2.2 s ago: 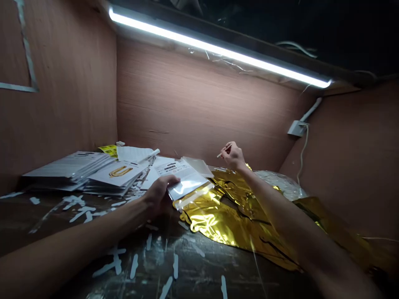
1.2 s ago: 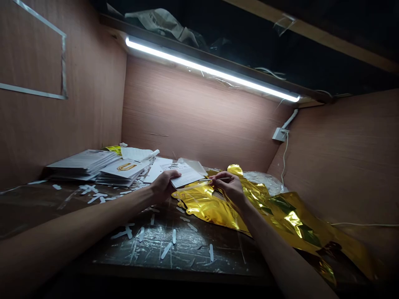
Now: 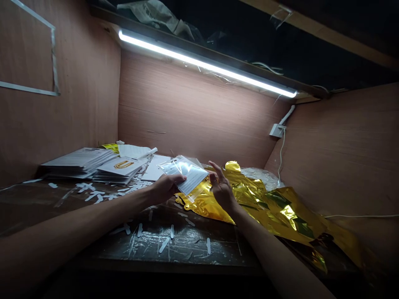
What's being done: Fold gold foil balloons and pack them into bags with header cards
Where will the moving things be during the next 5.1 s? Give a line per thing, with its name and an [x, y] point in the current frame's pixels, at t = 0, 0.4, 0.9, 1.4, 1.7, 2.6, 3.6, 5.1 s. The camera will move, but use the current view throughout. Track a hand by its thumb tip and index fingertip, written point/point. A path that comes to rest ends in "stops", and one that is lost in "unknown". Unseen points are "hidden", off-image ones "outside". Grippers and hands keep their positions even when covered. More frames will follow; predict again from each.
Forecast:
left hand: [186, 179]/[188, 178] [184, 178]/[186, 175] [186, 179]/[190, 174] [189, 179]/[189, 176] [192, 183]/[192, 177] [192, 192]/[193, 191] [191, 193]/[190, 190] [191, 193]/[189, 190]
right hand: [209, 175]/[210, 162] [210, 177]/[205, 168] [208, 183]/[203, 172] [201, 187]/[203, 167] [198, 190]/[202, 170] [185, 198]/[184, 197] [189, 198]/[188, 200] [194, 198]/[191, 199]

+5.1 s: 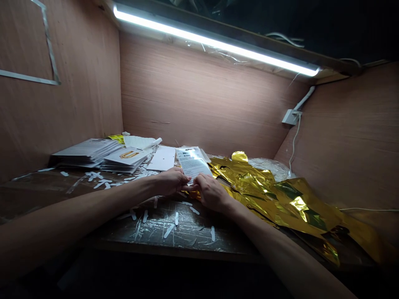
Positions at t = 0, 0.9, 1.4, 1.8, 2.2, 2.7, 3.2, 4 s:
clear bag with white header card: [193, 164] [193, 163] [192, 162] [192, 163] [190, 159] [193, 161] [188, 188] [186, 191]
left hand: [195, 182]/[192, 179] [195, 182]/[196, 180] [194, 180]/[198, 178] [194, 181]/[198, 178] [191, 176]/[194, 172] [186, 171]/[191, 169] [187, 193]/[169, 202] [179, 203]/[176, 202]
right hand: [198, 187]/[195, 188] [198, 189]/[194, 190] [192, 187]/[187, 187] [192, 188]/[190, 190] [206, 171]/[206, 174] [215, 178]/[214, 168] unknown

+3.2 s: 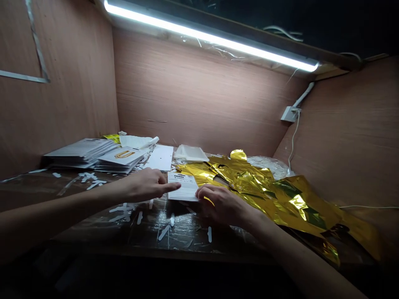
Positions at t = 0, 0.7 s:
left hand: [183, 192]/[164, 202] [175, 203]/[172, 202]

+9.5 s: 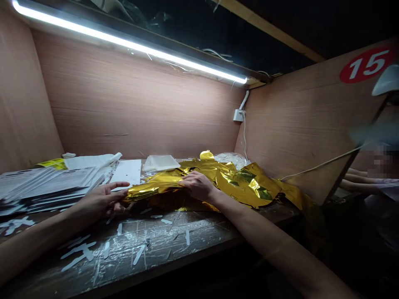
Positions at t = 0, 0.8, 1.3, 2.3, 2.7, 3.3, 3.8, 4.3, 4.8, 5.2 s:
gold foil balloon: [163, 184] [166, 188] [163, 188] [163, 189] [163, 188] [167, 186] [155, 187] [147, 189] [154, 188] [154, 189]
left hand: [131, 193]/[129, 185] [143, 212]/[149, 198] [143, 201]/[142, 205] [113, 191]/[117, 194] [142, 197]/[150, 190] [161, 214]/[171, 198] [165, 221]/[173, 198] [166, 232]/[173, 208] [166, 237]/[173, 205] [166, 236]/[175, 205]
right hand: [184, 187]/[179, 187] [186, 193]/[184, 197] [187, 195]/[184, 200] [188, 195]/[186, 201] [185, 195]/[184, 199] [193, 171]/[188, 171] [164, 187]/[173, 185] [159, 193]/[158, 180] [159, 188]/[165, 179] [170, 190]/[169, 189]

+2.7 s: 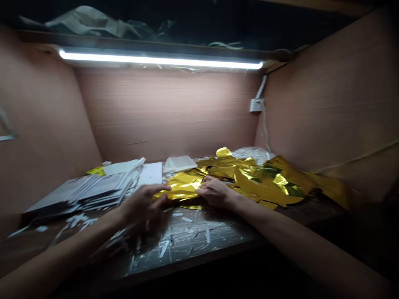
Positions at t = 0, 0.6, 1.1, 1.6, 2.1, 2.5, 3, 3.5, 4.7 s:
gold foil balloon: [183, 188] [186, 186] [176, 187] [169, 188] [175, 188] [175, 188] [175, 188] [180, 190] [178, 191]
left hand: [165, 196]/[172, 190] [183, 211]/[191, 197] [186, 218]/[193, 197] [188, 228]/[194, 206] [188, 233]/[193, 203] [188, 233]/[195, 203] [188, 233]/[192, 205] [188, 233]/[191, 199] [188, 234]/[189, 206]
right hand: [205, 194]/[204, 198] [210, 170]/[205, 170] [184, 186]/[192, 184] [180, 192]/[178, 180] [179, 187]/[185, 179] [190, 189]/[189, 188] [188, 197]/[181, 196] [196, 186]/[196, 181] [195, 198]/[186, 192]

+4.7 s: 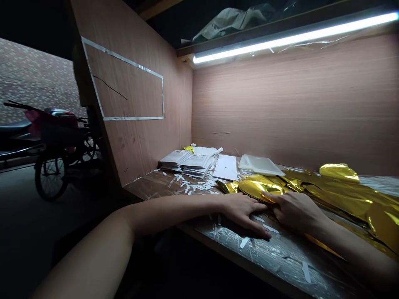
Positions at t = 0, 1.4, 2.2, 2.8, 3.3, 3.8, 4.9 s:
gold foil balloon: [259, 188] [263, 192] [260, 190] [257, 189] [260, 187] [260, 189] [267, 188]
left hand: [273, 240]/[270, 210] [244, 185]/[239, 177] [243, 186]/[238, 178] [242, 183]/[231, 173] [252, 193]/[247, 183] [245, 189]/[244, 187] [268, 208]/[268, 196]
right hand: [277, 205]/[263, 193] [276, 211]/[264, 204] [255, 202]/[247, 198] [254, 203]/[246, 198] [254, 202]/[248, 198] [271, 204]/[266, 206] [283, 210]/[274, 209]

